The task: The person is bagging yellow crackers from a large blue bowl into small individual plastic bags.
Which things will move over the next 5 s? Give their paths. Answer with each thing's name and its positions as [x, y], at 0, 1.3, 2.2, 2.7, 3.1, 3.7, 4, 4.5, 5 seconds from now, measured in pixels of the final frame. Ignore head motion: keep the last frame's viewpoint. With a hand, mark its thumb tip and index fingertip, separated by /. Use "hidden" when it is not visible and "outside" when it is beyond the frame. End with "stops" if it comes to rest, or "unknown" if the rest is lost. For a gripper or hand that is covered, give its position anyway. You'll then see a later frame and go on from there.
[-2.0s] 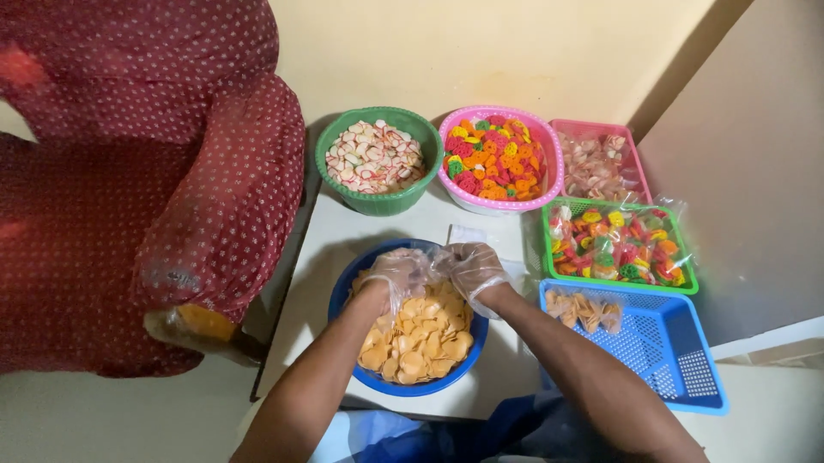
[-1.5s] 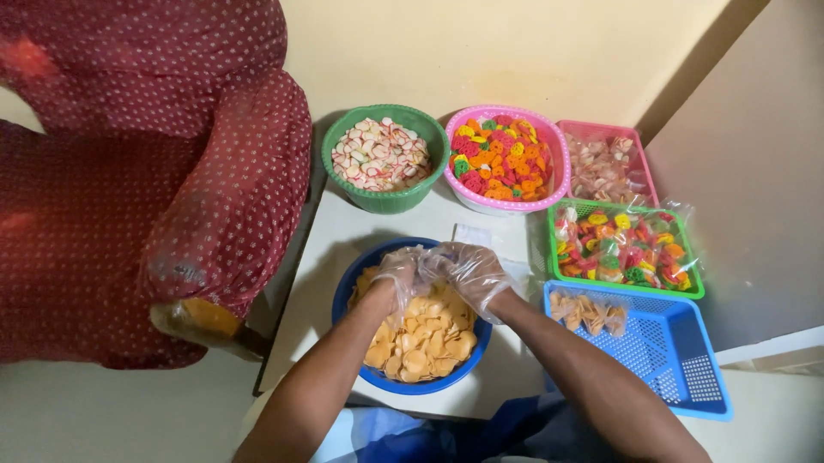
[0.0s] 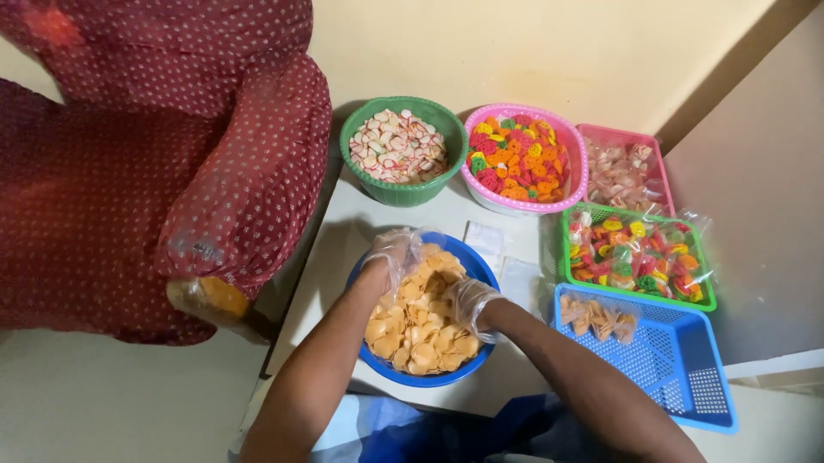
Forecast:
small clear plastic bag: [412, 248] [431, 260] [436, 266] [431, 264] [424, 253] [417, 251] stops
small bunch of yellow crackers: [449, 286] [452, 249] hidden hidden hidden hidden hidden hidden hidden
left hand: [415, 238]/[419, 241] [422, 250]/[427, 261] [435, 248]/[439, 255] [434, 246]/[439, 261] [411, 230]/[418, 254] [410, 227]/[419, 238] [410, 230]/[418, 238] [405, 229]/[418, 245] [404, 234]/[415, 246]
right hand: [442, 281]/[445, 285] [455, 252]/[460, 252] [449, 265]/[446, 248] [441, 259]/[445, 253] [467, 240]/[468, 236] [433, 317]/[451, 315] [444, 338]/[463, 334] [448, 308]/[442, 316] [453, 294]/[448, 293]

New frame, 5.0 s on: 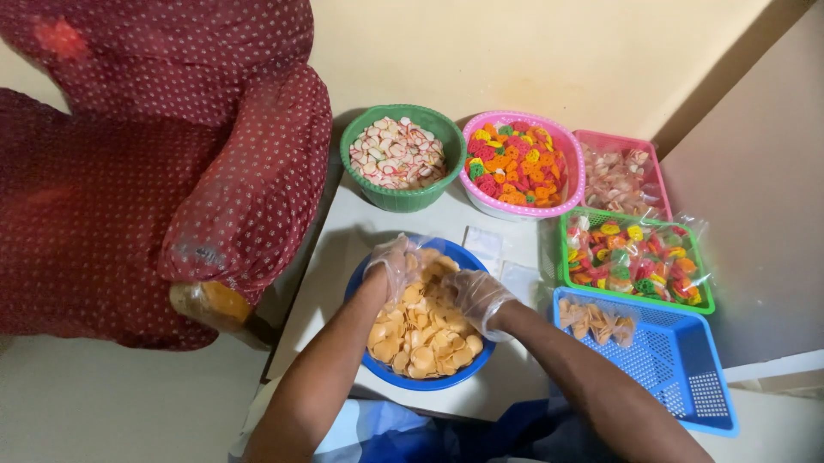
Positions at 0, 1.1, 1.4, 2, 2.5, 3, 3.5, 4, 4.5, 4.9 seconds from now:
small clear plastic bag: [416, 257] [430, 270] [434, 275] [439, 280] [426, 266] [417, 259] stops
small bunch of yellow crackers: [447, 291] [450, 271] hidden hidden hidden hidden hidden hidden hidden hidden
left hand: [404, 236]/[415, 248] [433, 253]/[426, 264] [439, 273]/[442, 275] [430, 270]/[434, 266] [429, 266]/[427, 257] [422, 258]/[418, 252] [412, 244]/[416, 253] [418, 247]/[417, 253] [407, 238]/[413, 247] [419, 252]/[413, 257]
right hand: [453, 295]/[448, 294] [439, 278]/[439, 260] [439, 279]/[440, 259] [452, 262]/[449, 251] [475, 268]/[466, 272] [449, 357]/[472, 342] [454, 353]/[461, 342] [437, 351]/[441, 341] [438, 349]/[443, 340] [450, 306]/[454, 303]

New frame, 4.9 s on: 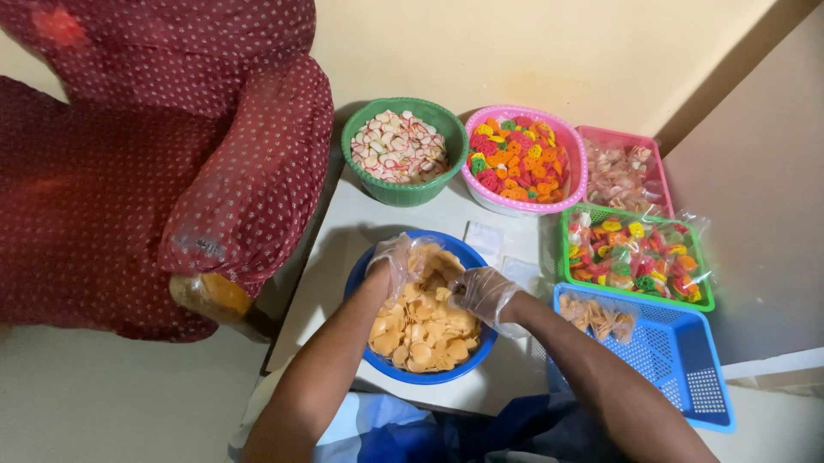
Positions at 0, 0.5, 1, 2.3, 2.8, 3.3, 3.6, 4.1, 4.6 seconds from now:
small clear plastic bag: [421, 256] [425, 263] [436, 273] [433, 261] [420, 252] stops
small bunch of yellow crackers: [444, 293] [456, 256] hidden hidden hidden hidden hidden hidden hidden
left hand: [422, 246]/[415, 250] [423, 288]/[408, 266] [435, 282]/[430, 268] [434, 245]/[433, 251] [423, 232]/[423, 249] [428, 235]/[429, 251] [421, 233]/[423, 253] stops
right hand: [452, 300]/[457, 297] [468, 256]/[466, 261] [460, 265]/[456, 264] [467, 269]/[461, 256] [430, 322]/[435, 299] [438, 319]/[443, 311] [442, 320]/[446, 315] [446, 319]/[452, 319] [442, 313]/[437, 311]

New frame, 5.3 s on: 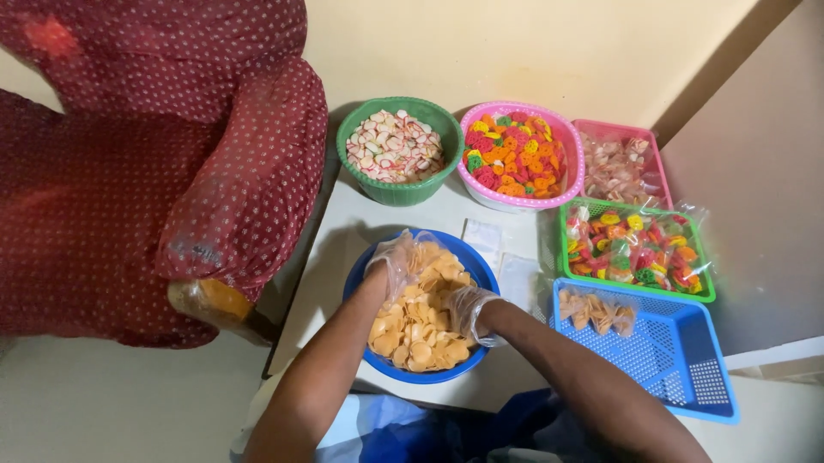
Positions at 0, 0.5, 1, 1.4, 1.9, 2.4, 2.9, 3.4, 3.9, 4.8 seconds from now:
small clear plastic bag: [422, 253] [421, 254] [419, 259] [433, 269] [439, 271] [433, 265] [420, 257] stops
small bunch of yellow crackers: hidden hidden [457, 254] [441, 264] hidden hidden hidden hidden hidden hidden
left hand: [420, 231]/[416, 250] [425, 233]/[418, 250] [430, 273]/[415, 252] [435, 270]/[423, 255] [434, 246]/[422, 256] [423, 242]/[422, 258] [428, 265]/[427, 261] [416, 236]/[419, 250] stops
right hand: [445, 319]/[451, 319] [452, 296]/[458, 299] [458, 263]/[470, 268] [449, 263]/[455, 269] [454, 255]/[444, 251] [481, 226]/[467, 237] [436, 291]/[439, 296] [433, 318]/[454, 314] [432, 316]/[439, 312] [445, 322]/[455, 316]

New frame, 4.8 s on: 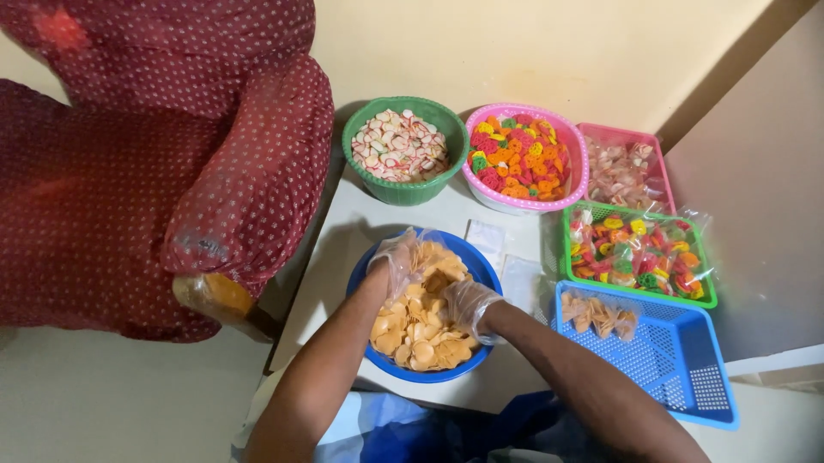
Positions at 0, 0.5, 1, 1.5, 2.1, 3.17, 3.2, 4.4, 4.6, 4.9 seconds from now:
small clear plastic bag: [424, 251] [415, 249] [433, 259] [440, 262] [404, 240] [409, 245] [409, 245] [434, 259] [441, 261] [441, 264]
small bunch of yellow crackers: hidden hidden hidden hidden hidden hidden hidden [471, 237] [454, 248] [444, 259]
left hand: [418, 231]/[418, 244] [414, 228]/[408, 239] [434, 284]/[424, 253] [431, 251]/[428, 254] [399, 215]/[409, 234] [400, 216]/[416, 232] [401, 216]/[415, 232] [421, 232]/[432, 252] [441, 243]/[447, 255] [450, 242]/[450, 254]
right hand: [448, 321]/[459, 316] [450, 267]/[454, 259] [450, 254]/[452, 247] [464, 238]/[462, 236] [454, 327]/[465, 326] [456, 315]/[456, 318] [455, 314]/[456, 317] [472, 232]/[478, 231] [460, 248]/[465, 250] [456, 259]/[448, 255]

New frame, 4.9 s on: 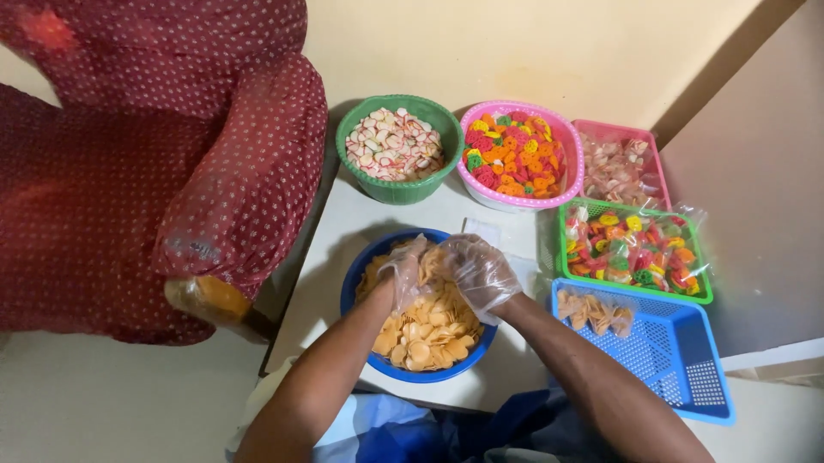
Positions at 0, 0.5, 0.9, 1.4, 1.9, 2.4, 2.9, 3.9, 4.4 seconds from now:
small clear plastic bag: [434, 262] [438, 268] [434, 256] [477, 259] [599, 253] [687, 321] [672, 330] [651, 319] [653, 320]
left hand: [443, 240]/[442, 251] [455, 252]/[448, 264] [438, 236]/[447, 257] [471, 232]/[489, 252] [595, 252]/[594, 264] [689, 346]/[661, 319] [686, 356]/[665, 331] [643, 353]/[634, 339] [619, 335]/[618, 327]
right hand: [448, 256]/[440, 253] [455, 250]/[453, 224] [477, 245]/[466, 230] [469, 276]/[475, 247] [572, 266]/[580, 242] [686, 328]/[682, 306] [664, 335]/[672, 317] [664, 335]/[676, 315] [684, 319]/[679, 301]

